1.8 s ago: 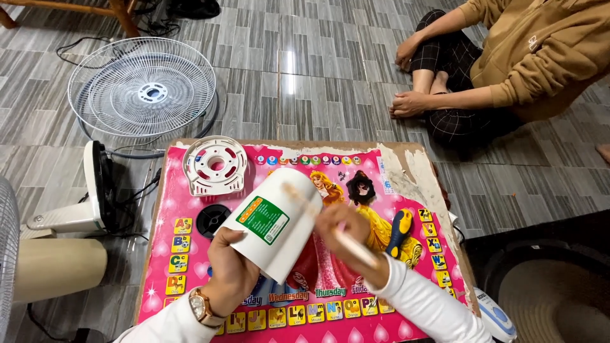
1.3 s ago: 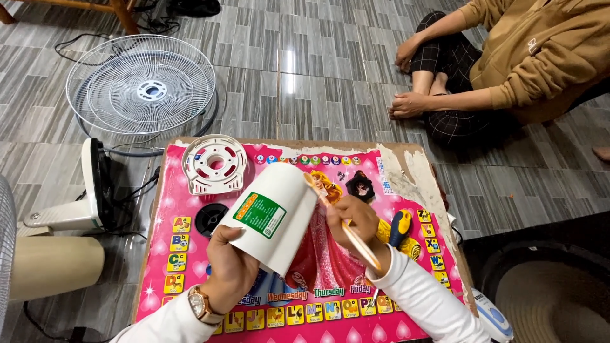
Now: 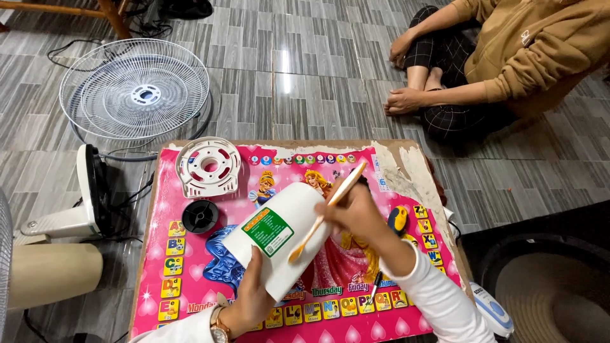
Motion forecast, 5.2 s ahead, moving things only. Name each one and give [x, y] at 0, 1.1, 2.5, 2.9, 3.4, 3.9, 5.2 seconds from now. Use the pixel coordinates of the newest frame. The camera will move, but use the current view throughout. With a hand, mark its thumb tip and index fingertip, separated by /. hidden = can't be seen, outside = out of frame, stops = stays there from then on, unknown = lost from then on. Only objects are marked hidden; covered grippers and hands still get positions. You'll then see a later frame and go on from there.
white fan motor cover with green label: [281, 235] [262, 226] [308, 267] [305, 266] [306, 272] [310, 271] [313, 272]
white and orange toothbrush: [327, 212] [314, 228] [348, 220] [352, 270] [357, 239] [344, 284] [368, 237]
left hand: [255, 249]/[283, 240] [252, 246]/[275, 235] [287, 240]/[282, 245] [291, 234]/[281, 250] [337, 216]/[315, 218] [339, 205]/[320, 217] [337, 207]/[326, 212]
right hand: [320, 208]/[330, 203] [305, 241]/[312, 227] [337, 229]/[356, 220] [328, 280]/[355, 277] [334, 243]/[358, 251] [328, 285]/[345, 281] [347, 246]/[365, 248]

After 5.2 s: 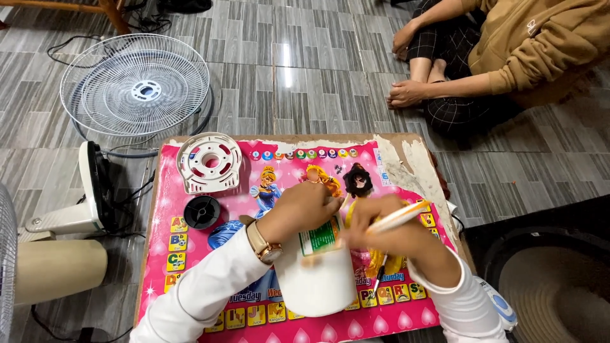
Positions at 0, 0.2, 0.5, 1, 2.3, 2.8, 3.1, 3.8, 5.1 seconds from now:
white fan motor cover with green label: [313, 267] [311, 266] [311, 266] [309, 266] [307, 234] [289, 251] [303, 271] [321, 197] [414, 134]
white and orange toothbrush: [367, 232] [376, 249] [373, 237] [373, 241] [416, 207] [399, 226] [366, 226] [462, 217] [465, 122]
left hand: [336, 202]/[325, 207] [337, 201]/[325, 205] [337, 202]/[326, 204] [337, 202]/[326, 204] [291, 200]/[312, 153] [302, 193]/[298, 204] [312, 209]/[311, 217] [300, 171]/[304, 174] [352, 205]/[366, 170]
right hand: [346, 241]/[364, 242] [352, 258]/[372, 257] [347, 246]/[370, 247] [350, 252]/[372, 248] [399, 207]/[399, 214] [379, 233]/[383, 234] [349, 237]/[359, 243] [460, 229]/[426, 228] [416, 142]/[464, 107]

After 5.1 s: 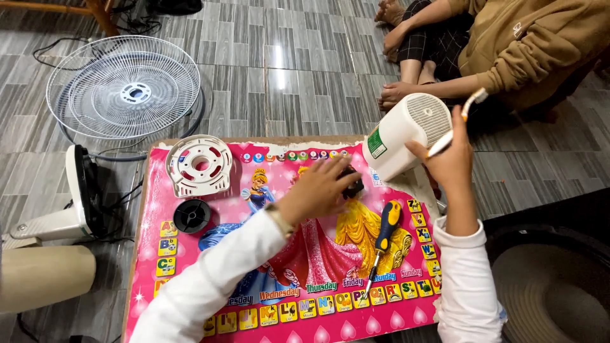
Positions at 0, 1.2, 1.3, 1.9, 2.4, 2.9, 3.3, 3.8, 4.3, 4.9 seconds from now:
white and orange toothbrush: [456, 124] [346, 243] [349, 243] [359, 238] [350, 250] [362, 246] [353, 252] [348, 257] [351, 248] [350, 246]
black plastic ring nut: [350, 182] [309, 272] [311, 273] [311, 271] [312, 276] [319, 277] [313, 272] [313, 274] [309, 269] [310, 264]
left hand: [346, 206]/[359, 171] [298, 227]/[328, 258] [300, 231]/[330, 257] [299, 232]/[334, 262] [295, 235]/[330, 274] [310, 245]/[338, 273] [303, 236]/[332, 267] [299, 234]/[332, 267] [295, 229]/[330, 266] [310, 235]/[333, 252]
right hand: [408, 143]/[455, 109] [337, 236]/[339, 239] [343, 234]/[339, 243] [346, 233]/[348, 243] [337, 246]/[342, 252] [347, 243]/[356, 247] [338, 250]/[351, 254] [335, 253]/[349, 258] [337, 247]/[347, 253] [334, 249]/[342, 250]

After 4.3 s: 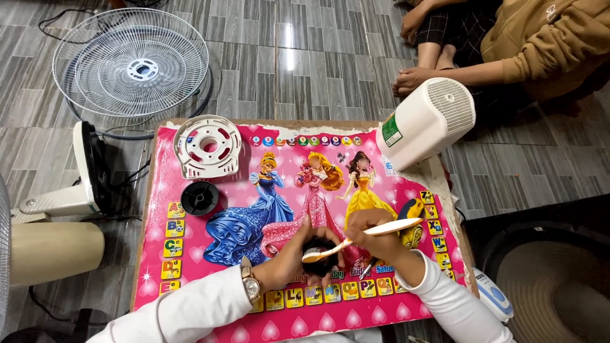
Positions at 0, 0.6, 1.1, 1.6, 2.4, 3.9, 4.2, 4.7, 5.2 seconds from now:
left hand: [305, 215]/[339, 254] [319, 222]/[342, 241] [323, 227]/[343, 241] [321, 228]/[342, 241] [321, 227]/[343, 242] [318, 226]/[338, 242] [319, 227]/[337, 246] stops
right hand: [347, 236]/[357, 242] [344, 237]/[351, 239] [343, 240]/[355, 247] [338, 240]/[343, 245] [339, 241]/[344, 245] [344, 235]/[351, 241] [352, 232]/[366, 241] stops

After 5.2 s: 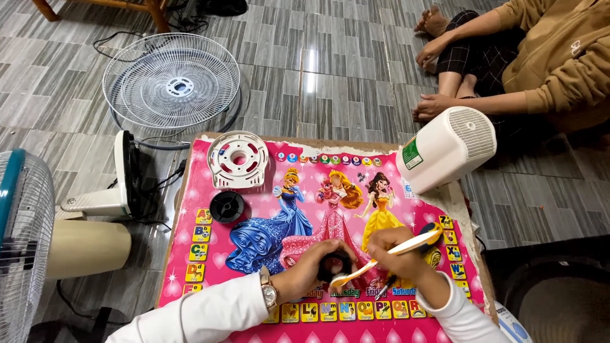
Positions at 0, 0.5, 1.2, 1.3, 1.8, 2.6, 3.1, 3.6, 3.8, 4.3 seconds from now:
white and orange toothbrush: [385, 257] [379, 261] [392, 249] [393, 250] [392, 246] [376, 264] [382, 260] [378, 258] [388, 258] [380, 261]
black plastic ring nut: [335, 266] [334, 267] [332, 266] [334, 267] [330, 265] [335, 278] [338, 272] [336, 269] stops
left hand: [337, 243]/[353, 262] [337, 244]/[354, 261] [333, 241]/[350, 259] [333, 242]/[349, 259] [328, 229]/[348, 261] [330, 234]/[357, 276] [338, 240]/[356, 267] [337, 238]/[355, 264] stops
right hand: [370, 252]/[384, 260] [366, 253]/[380, 262] [378, 242]/[392, 252] [378, 242]/[391, 253] [379, 243]/[385, 250] [362, 263]/[370, 267] [369, 254]/[380, 262] [365, 255]/[375, 261] [371, 253]/[389, 259] [366, 256]/[382, 263]

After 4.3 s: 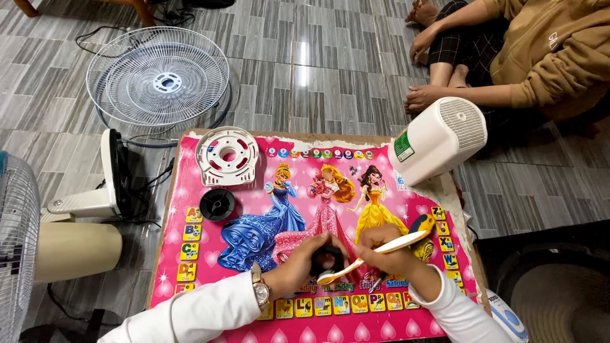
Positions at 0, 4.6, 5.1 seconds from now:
white and orange toothbrush: [373, 254] [347, 232] [346, 232]
left hand: [327, 232]/[345, 257] [341, 258]/[342, 247] [342, 257]/[341, 246]

